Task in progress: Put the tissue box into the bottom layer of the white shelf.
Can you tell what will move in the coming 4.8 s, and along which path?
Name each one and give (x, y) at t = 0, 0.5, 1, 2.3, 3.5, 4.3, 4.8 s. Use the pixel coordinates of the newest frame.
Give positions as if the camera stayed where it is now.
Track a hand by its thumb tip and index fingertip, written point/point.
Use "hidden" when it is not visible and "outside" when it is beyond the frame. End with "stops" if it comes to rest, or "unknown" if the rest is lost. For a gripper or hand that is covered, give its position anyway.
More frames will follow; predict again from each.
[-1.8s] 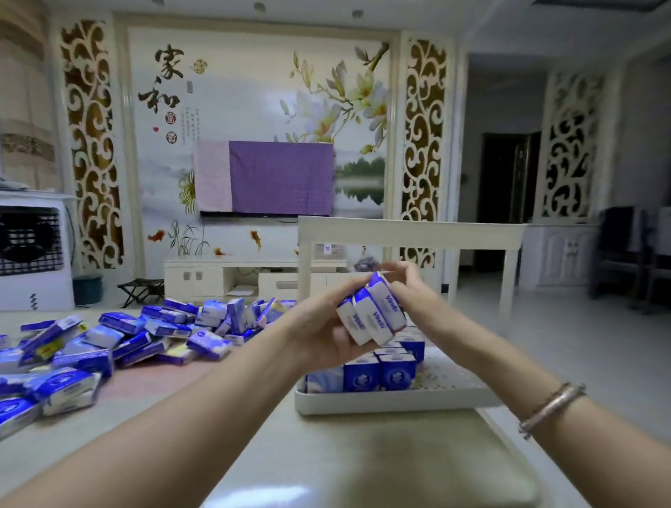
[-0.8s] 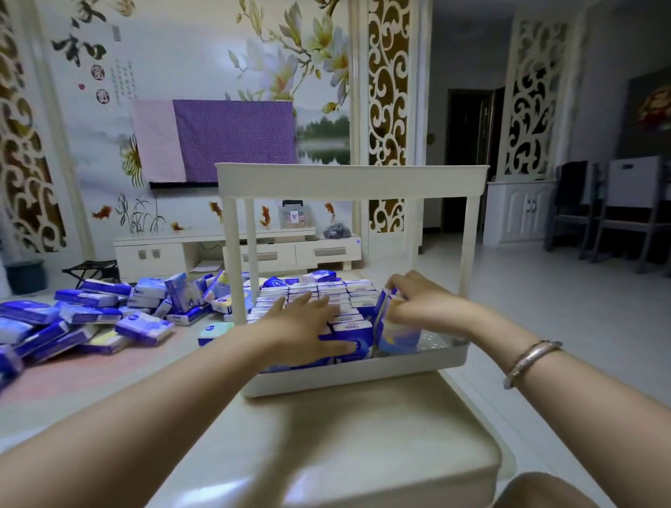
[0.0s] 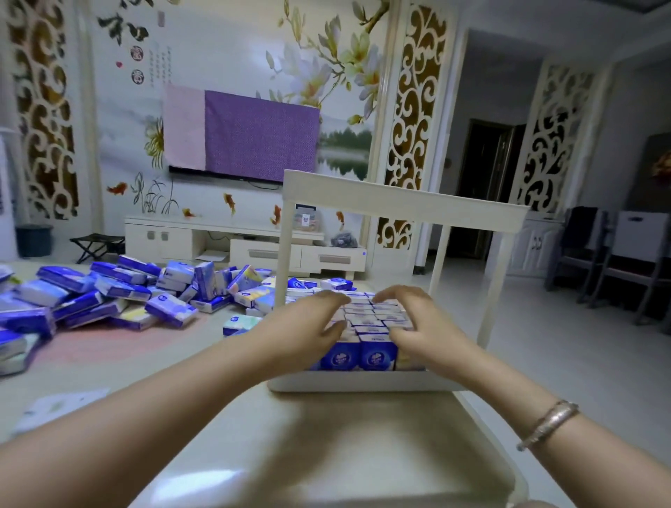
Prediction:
bunch of dark blue tissue packs: hidden hidden (144, 311) (105, 352) (152, 321) (308, 282) (422, 279)
left hand: (345, 317)/(353, 292) (141, 321)/(159, 317) (85, 323)/(113, 314) (115, 350)/(110, 329) (158, 348)/(157, 304) (319, 313)/(303, 279) (387, 308)/(377, 268)
right hand: (386, 325)/(373, 299) (222, 341)/(203, 339) (196, 328)/(220, 307) (128, 375)/(139, 331) (174, 291)/(162, 311) (288, 287)/(308, 273) (413, 289)/(433, 263)

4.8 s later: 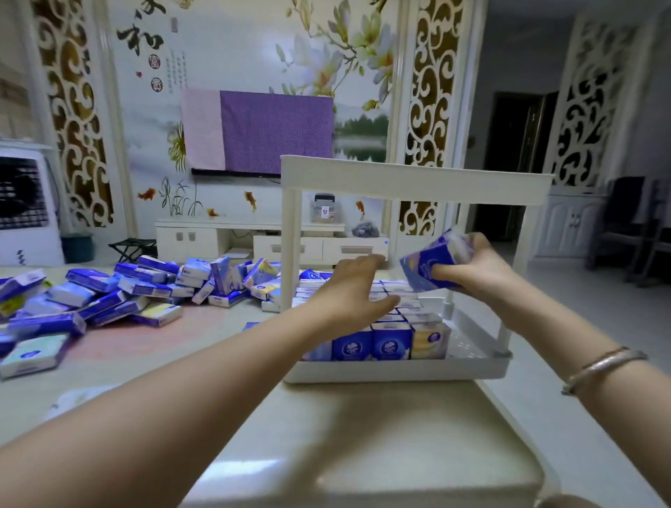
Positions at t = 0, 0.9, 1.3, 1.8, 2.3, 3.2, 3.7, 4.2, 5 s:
bunch of dark blue tissue packs: (436, 262) (429, 293) stops
bunch of blue and pastel tissue packs: hidden hidden hidden hidden hidden hidden (85, 299) (62, 311) (99, 301)
left hand: (399, 295)/(388, 253) (364, 300)/(364, 294) (363, 300)/(362, 296) (351, 283)/(367, 276) (157, 312)/(188, 309) (67, 330)/(58, 312) (68, 294)/(48, 291) (58, 280)/(97, 293) (105, 279)/(99, 282)
right hand: (426, 273)/(448, 245) (423, 312)/(445, 273) (437, 308)/(443, 306) (431, 288)/(416, 268) (249, 300)/(228, 304) (139, 307)/(130, 278) (146, 291)/(137, 283) (91, 290)/(88, 291) (164, 305)/(179, 284)

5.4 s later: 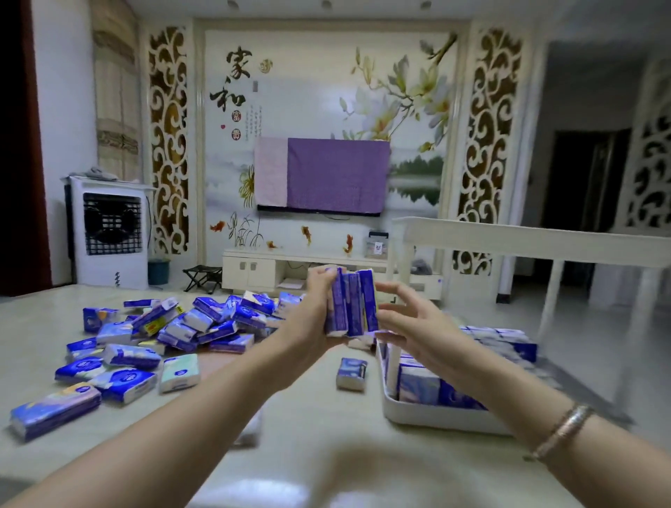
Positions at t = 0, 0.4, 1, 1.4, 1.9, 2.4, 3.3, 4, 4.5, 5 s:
bunch of blue and pastel tissue packs: (351, 303) (492, 317) (574, 347) (542, 361) (540, 358) (540, 358) hidden hidden hidden hidden
bunch of blue and white tissue packs: hidden hidden hidden hidden hidden hidden hidden (296, 366) (296, 364) (283, 344)
left hand: (340, 270)/(353, 280) (485, 308)/(469, 270) (461, 330)/(455, 328) (459, 346)/(457, 351) (457, 337)/(456, 327) (388, 348)/(408, 351) (234, 342)/(245, 343) (254, 349)/(259, 341) (310, 376)/(297, 361) (269, 331)/(278, 330)
right hand: (369, 314)/(362, 290) (480, 335)/(475, 303) (567, 350)/(566, 329) (520, 371)/(513, 360) (545, 372)/(548, 348) (448, 341)/(426, 343) (334, 328)/(342, 296) (311, 337)/(294, 336) (320, 353)/(320, 338) (287, 327)/(277, 332)

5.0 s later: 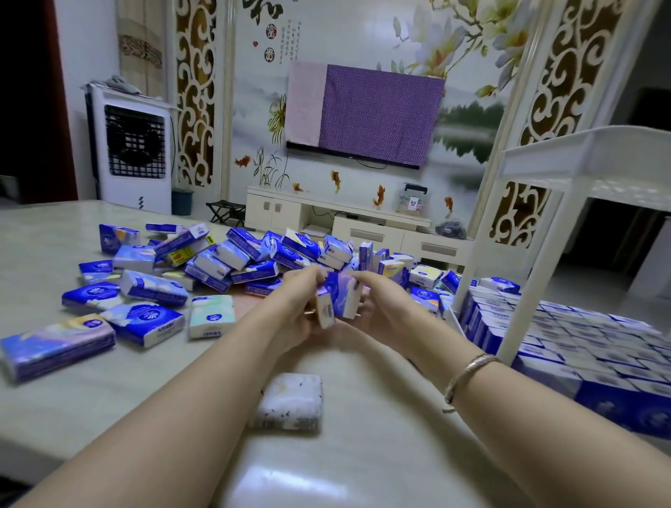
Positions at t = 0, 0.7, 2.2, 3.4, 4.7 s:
bunch of blue and white tissue packs: (337, 299) (327, 300) (601, 281) outside outside
left hand: (324, 281)/(330, 281) (330, 266)/(331, 278) (578, 227)/(607, 256) outside/(663, 282) (578, 343)/(531, 337)
right hand: (346, 278)/(330, 283) (377, 294)/(393, 292) (606, 202)/(594, 243) outside outside

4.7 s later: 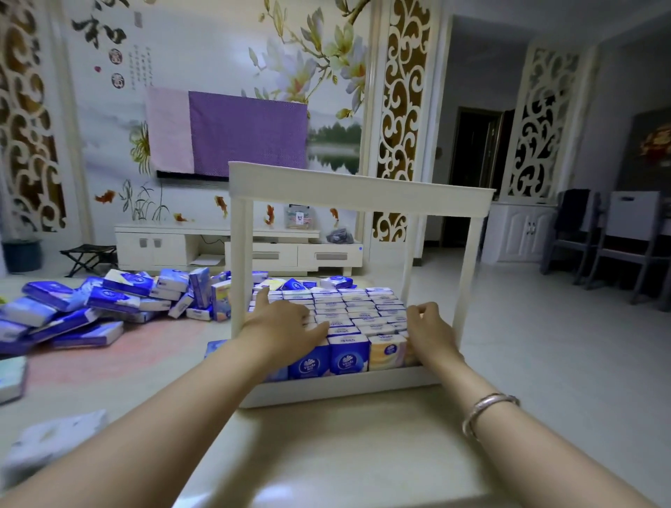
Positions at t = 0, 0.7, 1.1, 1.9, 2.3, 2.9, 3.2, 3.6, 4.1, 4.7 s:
pastel rainbow tissue pack: outside outside outside outside outside (93, 319) (185, 323) (288, 328) (267, 345) (276, 356)
pair of blue and mint tissue packs: outside outside outside outside outside (142, 296) (280, 293) (363, 325) (321, 339) (299, 344)
left hand: (329, 319)/(313, 322) (87, 350)/(132, 341) outside outside outside (157, 314)/(139, 294) (221, 266)/(232, 279) (313, 344)/(296, 313) (297, 347)/(266, 313) (297, 360)/(270, 323)
right hand: (412, 303)/(413, 312) (175, 347)/(168, 345) (58, 350)/(55, 330) outside (19, 314)/(46, 318) (153, 299)/(150, 301) (282, 294)/(291, 274) (360, 339)/(363, 293) (322, 348)/(318, 300) (305, 349)/(298, 314)

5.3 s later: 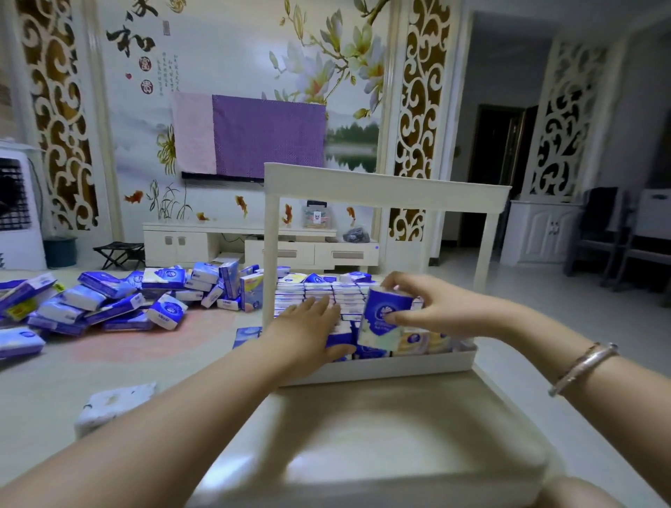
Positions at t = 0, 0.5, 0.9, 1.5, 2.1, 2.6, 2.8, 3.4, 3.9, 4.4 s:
pair of blue and mint tissue packs: (377, 323) (359, 343) (343, 345) stops
light blue tissue pack: (19, 342) (19, 342) (19, 342) (31, 343) (43, 343) (155, 326) (258, 327) (413, 321) (410, 337) (405, 340)
yellow and blue tissue pack: hidden hidden (128, 322) (128, 322) (107, 318) (211, 312) (331, 300) (454, 329) (433, 337) (440, 338)
left hand: (355, 343)/(343, 296) (353, 349)/(339, 298) (297, 333)/(309, 329) (30, 341)/(26, 311) (37, 351)/(14, 327) (156, 320)/(174, 273) (282, 332)/(269, 300) (425, 305)/(414, 289) (413, 343)/(405, 308) (359, 304)/(323, 292)
right hand: (383, 313)/(377, 291) (376, 347)/(352, 305) (339, 328)/(314, 306) (113, 337)/(106, 316) (115, 318)/(115, 304) (224, 310)/(221, 297) (344, 296)/(340, 288) (463, 318)/(456, 304) (444, 337)/(424, 290) (425, 291)/(441, 294)

